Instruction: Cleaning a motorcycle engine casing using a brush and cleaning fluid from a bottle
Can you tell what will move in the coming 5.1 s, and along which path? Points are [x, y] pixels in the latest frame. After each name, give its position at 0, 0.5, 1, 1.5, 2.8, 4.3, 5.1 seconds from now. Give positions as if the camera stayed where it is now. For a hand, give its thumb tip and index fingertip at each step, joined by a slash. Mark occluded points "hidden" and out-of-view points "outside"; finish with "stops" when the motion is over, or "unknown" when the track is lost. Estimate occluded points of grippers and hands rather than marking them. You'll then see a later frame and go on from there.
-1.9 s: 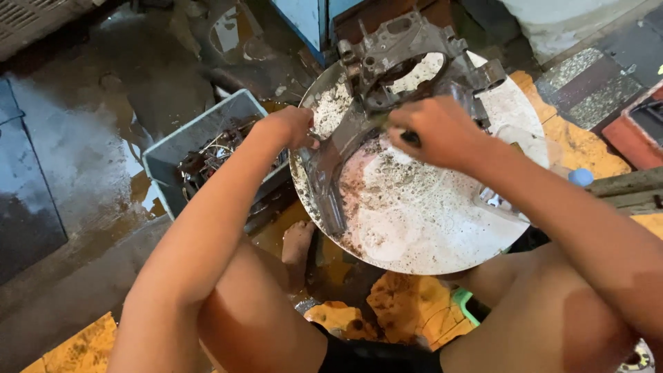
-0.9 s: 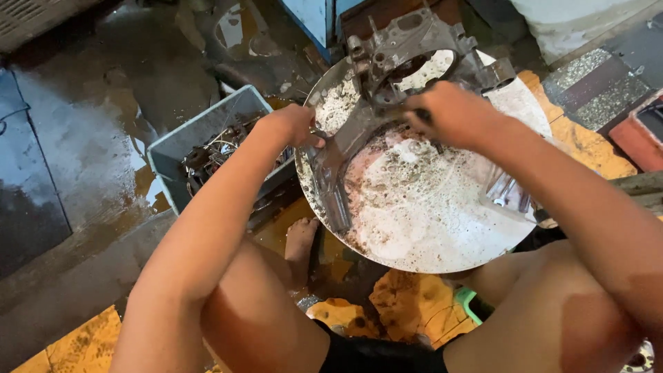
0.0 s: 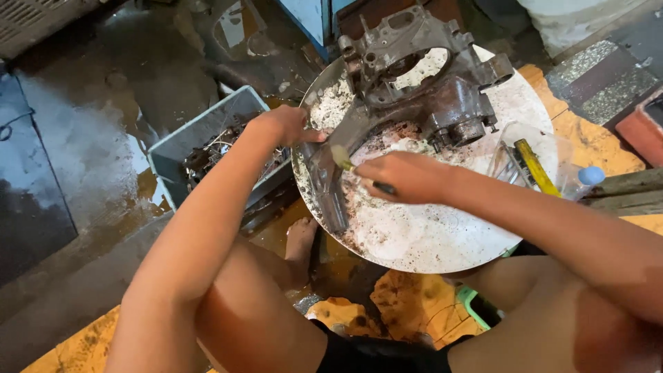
black-handled paintbrush: [360, 173] [389, 155] [385, 164] [398, 144] [398, 147] [366, 184] [397, 146]
right hand: [369, 186]/[363, 184] [400, 170]/[400, 166] [404, 179]/[395, 176] [413, 159]/[404, 155] [410, 159]/[406, 158] [375, 193]/[371, 193] [410, 153]/[400, 149]

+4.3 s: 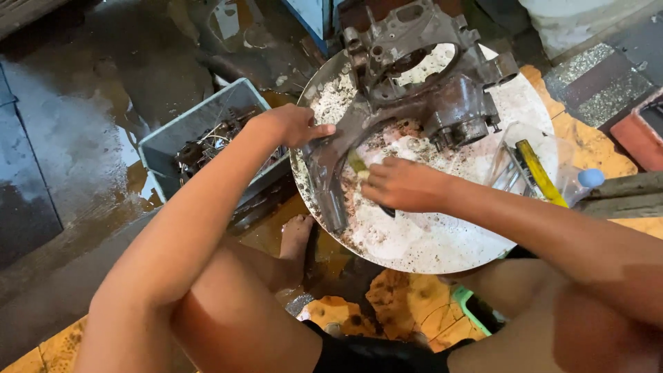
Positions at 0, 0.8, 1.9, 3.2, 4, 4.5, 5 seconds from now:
grey metal engine casing: [401, 105] [401, 103] [397, 105] [393, 98] [383, 82] stops
black-handled paintbrush: [368, 181] [401, 143] [372, 168] [401, 129] [391, 125] [362, 159] [405, 106]
left hand: [338, 128]/[309, 131] [335, 123]/[307, 130] [343, 105]/[323, 65] [367, 35]/[353, 4] [340, 7]/[333, 1] [338, 1]/[331, 1] [335, 4]/outside
right hand: [378, 191]/[373, 191] [414, 151]/[403, 146] [381, 183]/[375, 177] [423, 139]/[395, 131] [391, 127]/[380, 120] [359, 169]/[342, 160] [422, 133]/[395, 114]

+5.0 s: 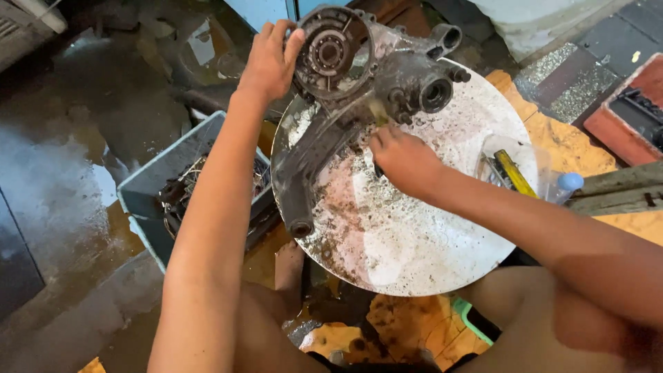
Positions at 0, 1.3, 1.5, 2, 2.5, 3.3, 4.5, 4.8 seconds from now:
black-handled paintbrush: [380, 130] [374, 146] [363, 158] [394, 134] [368, 153] [405, 128] [501, 77] [515, 67]
left hand: [299, 40]/[297, 28] [296, 29]/[301, 17] [296, 29]/[301, 21] [296, 26]/[301, 20] [294, 24]/[301, 22] [292, 24]/[297, 19] stops
right hand: [400, 155]/[371, 138] [367, 146]/[364, 132] [356, 156]/[348, 148] [400, 151]/[394, 143] [398, 171]/[370, 159] [408, 152]/[402, 137] [492, 80]/[482, 83] [498, 69]/[485, 72]

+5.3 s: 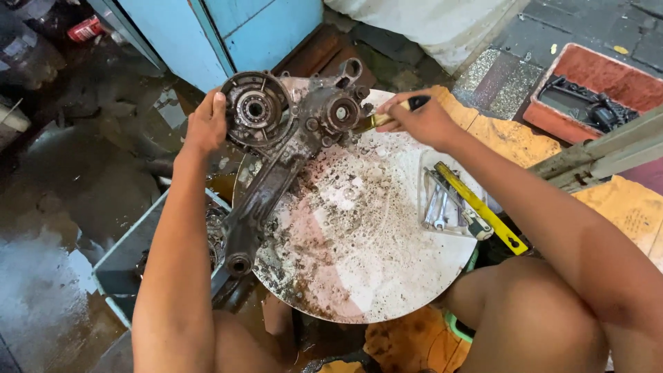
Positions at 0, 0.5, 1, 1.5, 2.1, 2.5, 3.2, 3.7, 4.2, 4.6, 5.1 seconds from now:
grey metal engine casing: [290, 147] [291, 148] [284, 147] [280, 150] [281, 152] [289, 153] [297, 155] [310, 175] [319, 202] [315, 206] [310, 211]
black-handled paintbrush: [391, 114] [412, 126] [426, 134] [417, 111] [412, 97] [435, 177] stops
left hand: [217, 94]/[225, 89] [217, 94]/[221, 91] [221, 92]/[217, 87] [215, 92]/[223, 100] [222, 94]/[219, 96] [228, 96]/[228, 93] [240, 96]/[241, 90] [253, 115]/[253, 101] [271, 139]/[274, 133] [265, 153]/[254, 143] [281, 308]/[264, 283]
right hand: [391, 111]/[381, 116] [404, 128]/[403, 132] [407, 125]/[413, 132] [400, 107]/[393, 105] [383, 110]/[371, 101] [327, 146]/[338, 101] [343, 144]/[367, 128] [365, 172]/[392, 153] [371, 195]/[395, 168] [352, 167]/[373, 143] [350, 158]/[368, 134]

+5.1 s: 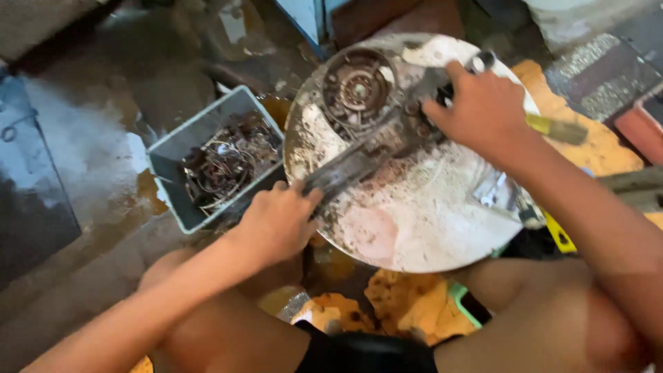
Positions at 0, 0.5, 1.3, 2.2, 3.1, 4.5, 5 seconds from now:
grey metal engine casing: [371, 143] [372, 134] [371, 131] [358, 130] [348, 131] [338, 138] [339, 132]
black-handled paintbrush: [541, 125] [541, 125] [541, 125] hidden [379, 169] [307, 203] [335, 199]
left hand: [320, 224]/[310, 197] [306, 153]/[290, 149] [313, 120]/[309, 123] [325, 45]/[300, 82] [315, 51]/[292, 84] [310, 61]/[269, 84] [309, 64]/[264, 86]
right hand: [428, 101]/[455, 80] [437, 76]/[460, 54] [443, 76]/[469, 62] [432, 67]/[462, 85] [383, 177]/[374, 173] [352, 212]/[325, 212] [354, 222]/[342, 209]

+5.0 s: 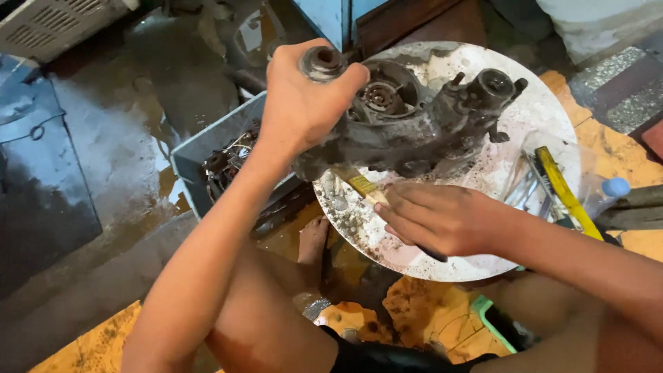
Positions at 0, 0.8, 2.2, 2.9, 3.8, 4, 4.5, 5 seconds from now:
grey metal engine casing: [388, 135] [388, 136] [391, 136] [393, 133] [404, 135] stops
black-handled paintbrush: [383, 202] [395, 219] [466, 177] [513, 151] [462, 186] [467, 181] [476, 182] [466, 181]
left hand: [362, 67]/[318, 88] [360, 67]/[317, 94] [355, 72]/[335, 104] [354, 72]/[327, 103] [357, 71]/[348, 102] stops
right hand: [390, 227]/[379, 214] [405, 233]/[397, 226] [464, 186]/[470, 177] [502, 169]/[499, 156] [478, 196]/[460, 191] [485, 202]/[481, 204] [492, 199]/[485, 199] [486, 203]/[473, 198]

